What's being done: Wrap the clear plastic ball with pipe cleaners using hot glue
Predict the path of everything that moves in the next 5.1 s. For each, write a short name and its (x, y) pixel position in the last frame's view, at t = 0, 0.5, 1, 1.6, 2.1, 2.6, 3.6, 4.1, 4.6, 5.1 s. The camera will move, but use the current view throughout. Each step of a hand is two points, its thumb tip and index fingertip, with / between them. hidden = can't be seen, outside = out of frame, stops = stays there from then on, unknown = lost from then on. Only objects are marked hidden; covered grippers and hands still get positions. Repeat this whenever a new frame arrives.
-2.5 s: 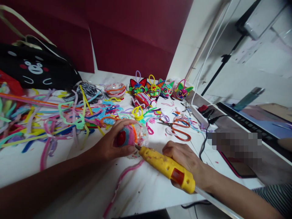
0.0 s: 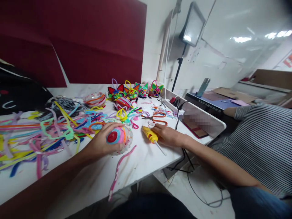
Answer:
clear plastic ball wrapped in red, blue and pink pipe cleaners: (120, 138) (119, 141) (119, 141) (120, 142) (119, 142) (119, 141) (118, 143) stops
left hand: (124, 143)/(123, 126) (123, 145)/(123, 124) (123, 145)/(121, 124) (124, 146)/(122, 125) (124, 146)/(122, 126) (124, 146)/(121, 125) (116, 150)/(121, 122) (117, 148)/(120, 124) (116, 149)/(120, 123) (104, 120)/(105, 124)
right hand: (155, 140)/(151, 135) (131, 146)/(127, 132) (127, 144)/(125, 132) (127, 146)/(125, 129) (125, 148)/(127, 132) (127, 147)/(125, 130) (127, 146)/(125, 132) (127, 146)/(125, 133) (137, 137)/(133, 133) (159, 140)/(157, 140)

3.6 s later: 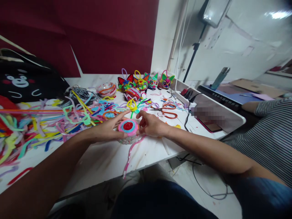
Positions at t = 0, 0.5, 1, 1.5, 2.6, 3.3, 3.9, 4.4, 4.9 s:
left hand: (128, 136)/(131, 112) (128, 135)/(131, 113) (128, 135)/(130, 113) (116, 108)/(117, 113) (105, 109)/(102, 107) (119, 113)/(121, 111) (136, 136)/(139, 122) (134, 139)/(137, 119) (128, 143)/(133, 116)
right hand: (137, 134)/(136, 121) (137, 134)/(136, 122) (147, 127)/(143, 122) (169, 130)/(167, 130) (179, 131)/(175, 131) (180, 127)/(176, 127) (181, 126)/(177, 125) (183, 127)/(178, 127) (180, 132)/(176, 130)

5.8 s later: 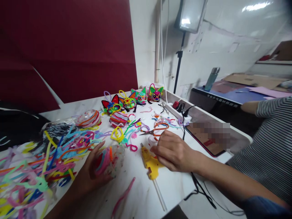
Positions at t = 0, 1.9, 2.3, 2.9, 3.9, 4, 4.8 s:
clear plastic ball wrapped in red, blue and pink pipe cleaners: (109, 161) (107, 168) (107, 171) stops
light purple pipe cleaner: hidden (138, 122) (128, 124) (120, 116) (124, 129) (124, 129) (126, 131)
left hand: (111, 172)/(103, 142) (111, 180)/(108, 150) unknown
right hand: (156, 154)/(151, 156) (137, 120)/(137, 118) (132, 119)/(132, 119) (124, 117)/(125, 116) (133, 129)/(136, 131) (133, 130)/(137, 132) (143, 130)/(142, 135)

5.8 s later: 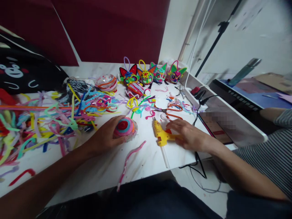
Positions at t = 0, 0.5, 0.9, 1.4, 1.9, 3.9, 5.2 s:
clear plastic ball wrapped in red, blue and pink pipe cleaners: (126, 129) (126, 129) (129, 122) (126, 124) (126, 124) (128, 126) (128, 127)
yellow hot glue gun: (162, 134) (163, 130) (166, 124) (162, 139) (161, 143) (159, 147) (153, 145)
left hand: (129, 137)/(127, 116) (130, 135)/(126, 116) (131, 129)/(123, 109) (131, 133)/(119, 110) (131, 134)/(120, 110) (132, 134)/(123, 112) (131, 135)/(123, 112)
right hand: (175, 137)/(165, 131) (173, 136)/(166, 129) (164, 130)/(160, 126) (158, 146)/(152, 136) (157, 146)/(152, 140) (157, 152)/(152, 145) (156, 139)/(150, 142)

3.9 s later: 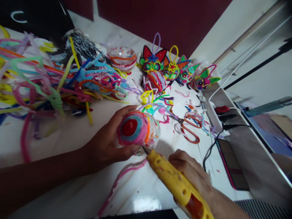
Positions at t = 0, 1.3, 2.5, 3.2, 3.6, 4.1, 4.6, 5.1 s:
clear plastic ball wrapped in red, blue and pink pipe cleaners: (138, 131) (137, 132) (127, 126) stops
yellow hot glue gun: (178, 185) (175, 182) (166, 155) (163, 158) stops
left hand: (140, 146)/(137, 108) (138, 144)/(137, 108) (124, 136)/(131, 102) (127, 135)/(130, 103) (126, 137)/(130, 104) (131, 135)/(130, 104) (130, 136)/(130, 107) (130, 135)/(131, 108)
right hand: (172, 191)/(165, 172) (182, 175)/(168, 173) (174, 161)/(166, 149) (140, 139)/(137, 135) (137, 135)/(137, 135) (138, 134)/(139, 134) (141, 134)/(138, 134) (142, 134)/(140, 135)

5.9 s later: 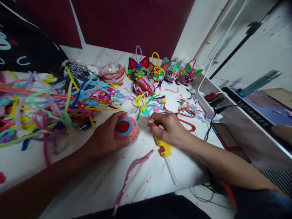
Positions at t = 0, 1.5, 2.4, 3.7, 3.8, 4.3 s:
left hand: (130, 134)/(127, 115) (132, 147)/(130, 112) (135, 146)/(127, 109) (134, 146)/(129, 114) stops
right hand: (153, 128)/(151, 130) (165, 129)/(163, 134) (160, 135)/(157, 135) (145, 139)/(141, 140) (144, 139)/(141, 139) (143, 136)/(143, 142)

